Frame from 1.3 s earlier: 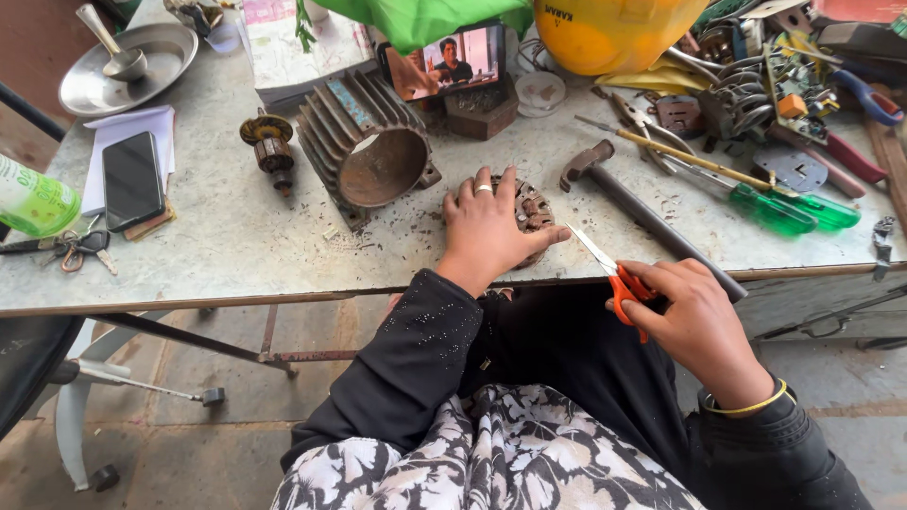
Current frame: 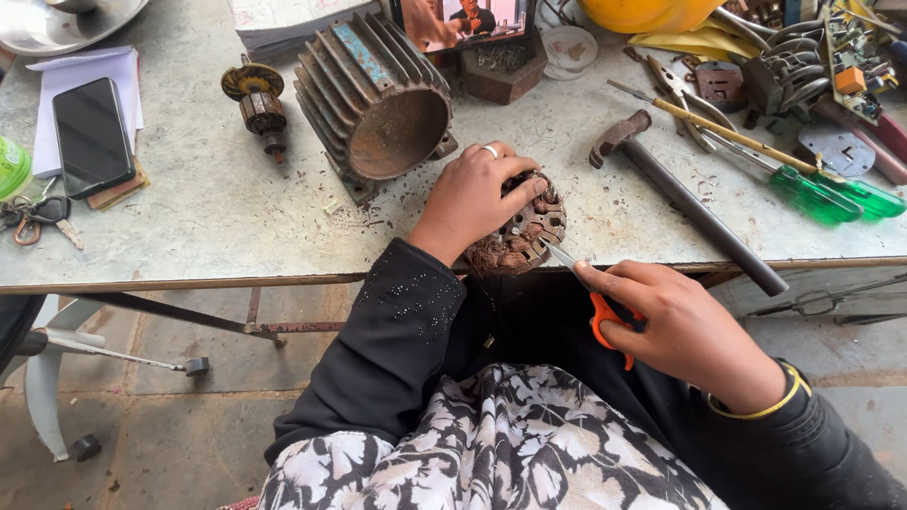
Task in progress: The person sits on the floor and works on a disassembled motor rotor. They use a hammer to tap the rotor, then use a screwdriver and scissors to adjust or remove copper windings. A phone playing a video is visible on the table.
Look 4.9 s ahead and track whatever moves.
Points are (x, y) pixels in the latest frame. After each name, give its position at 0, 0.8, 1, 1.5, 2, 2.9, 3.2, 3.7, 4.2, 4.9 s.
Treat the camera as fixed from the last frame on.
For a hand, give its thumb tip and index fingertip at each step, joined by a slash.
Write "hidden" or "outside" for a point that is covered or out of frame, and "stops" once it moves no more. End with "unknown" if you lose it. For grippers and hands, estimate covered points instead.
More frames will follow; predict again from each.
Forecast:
orange-handled scissors: (592, 293) (559, 298) (549, 296) (575, 302) (542, 290) (638, 296) (630, 228) (613, 200) stops
right hand: (600, 325)/(574, 267) (562, 329)/(553, 258) (548, 322)/(547, 263) (583, 328)/(554, 260) (543, 317)/(544, 256) (634, 312)/(642, 279) (637, 250)/(648, 235) (544, 255)/(534, 216) (533, 251)/(523, 226) (532, 243)/(531, 225)

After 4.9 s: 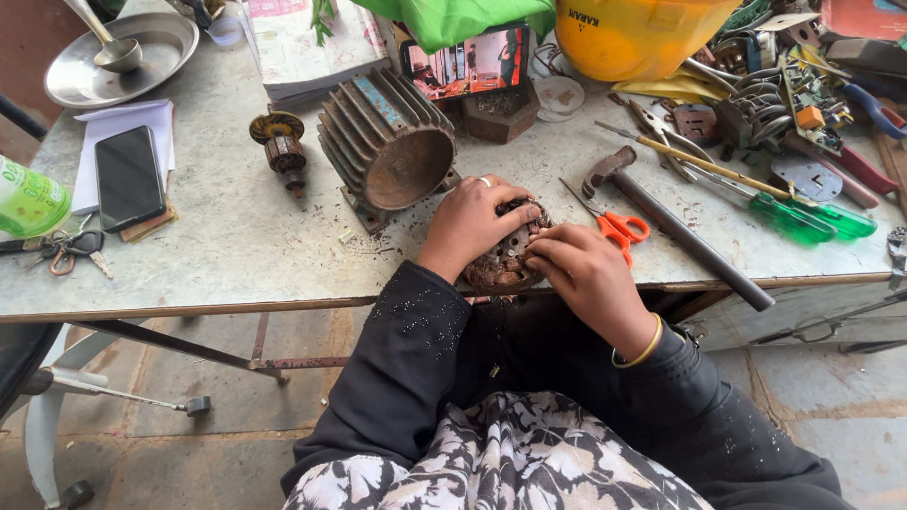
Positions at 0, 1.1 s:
right hand: (534, 263)/(532, 247) (514, 278)/(521, 267)

